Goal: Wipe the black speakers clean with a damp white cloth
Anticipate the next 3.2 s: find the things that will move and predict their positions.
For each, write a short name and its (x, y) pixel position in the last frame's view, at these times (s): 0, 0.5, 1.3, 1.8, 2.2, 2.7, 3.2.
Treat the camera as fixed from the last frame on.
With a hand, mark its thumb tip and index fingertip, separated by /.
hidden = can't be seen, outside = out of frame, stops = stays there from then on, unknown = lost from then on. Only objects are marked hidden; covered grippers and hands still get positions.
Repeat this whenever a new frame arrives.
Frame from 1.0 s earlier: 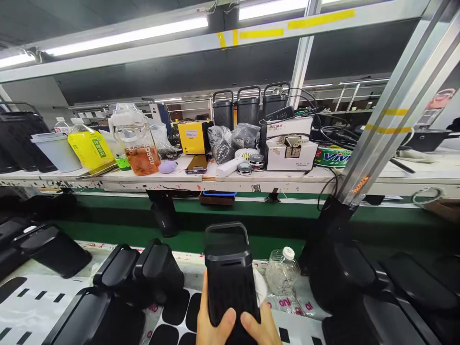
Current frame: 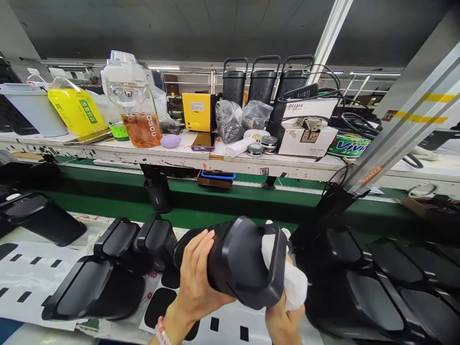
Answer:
white cloth: (287, 270) (314, 264) (295, 272) (289, 257) (242, 229) (235, 206) (156, 244)
black speaker with handle: (234, 261) (225, 264) (236, 279) (233, 279) (235, 274) (236, 199) (228, 206)
black speaker with handle: (156, 243) (156, 243) (156, 243) (156, 243) (156, 243) (156, 243) (146, 237)
left hand: (233, 277)/(209, 240) (223, 279)/(208, 241) (227, 293)/(219, 260) (234, 307)/(217, 245) (225, 289)/(215, 241) (143, 293)/(148, 287) (160, 290)/(164, 289)
right hand: (273, 275)/(275, 251) (328, 256)/(323, 254) (295, 261)/(287, 253) (295, 251)/(288, 240) (230, 237)/(245, 244) (228, 205)/(231, 208) (160, 219)/(159, 227)

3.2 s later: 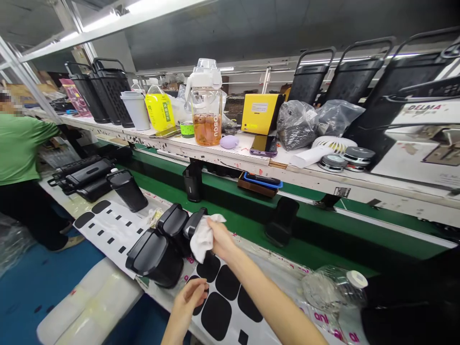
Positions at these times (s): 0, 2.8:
white cloth: (203, 237) (302, 246)
black speaker with handle: (194, 226) (278, 314)
left hand: (202, 281)/(203, 281) (292, 285)/(258, 231)
right hand: (209, 215)/(207, 221) (287, 263)/(273, 236)

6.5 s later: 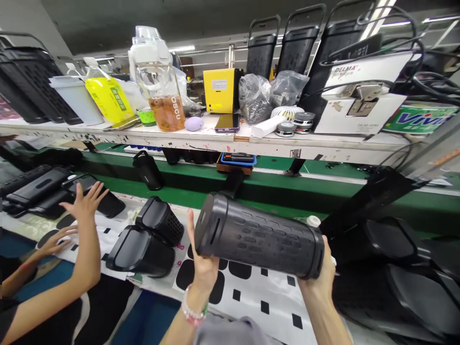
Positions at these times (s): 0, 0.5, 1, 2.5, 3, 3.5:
white cloth: (332, 261) (308, 235) (232, 207) hidden (353, 276) (350, 280)
black speaker with handle: (259, 238) (241, 236) (214, 234) (266, 230) (279, 235) (278, 235)
right hand: (322, 233)/(314, 233) (300, 231)/(300, 230) (220, 226)/(217, 193) unknown

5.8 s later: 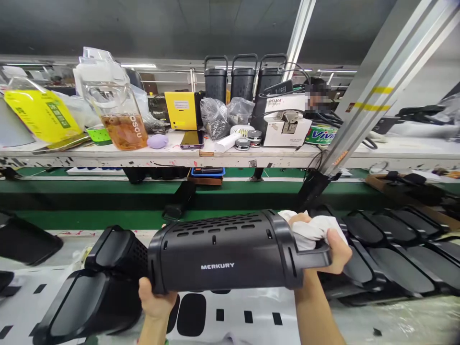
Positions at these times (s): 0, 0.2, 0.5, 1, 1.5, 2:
white cloth: hidden (303, 225) (264, 232) (268, 215) (257, 221) (278, 189)
black speaker with handle: (226, 254) (230, 253) (237, 263) (232, 271) (238, 259) (245, 270)
left hand: (133, 277)/(159, 253) (161, 252)/(169, 236) (247, 297)/(212, 243) (237, 286)/(205, 236) (242, 288)/(201, 242) (235, 295)/(221, 238)

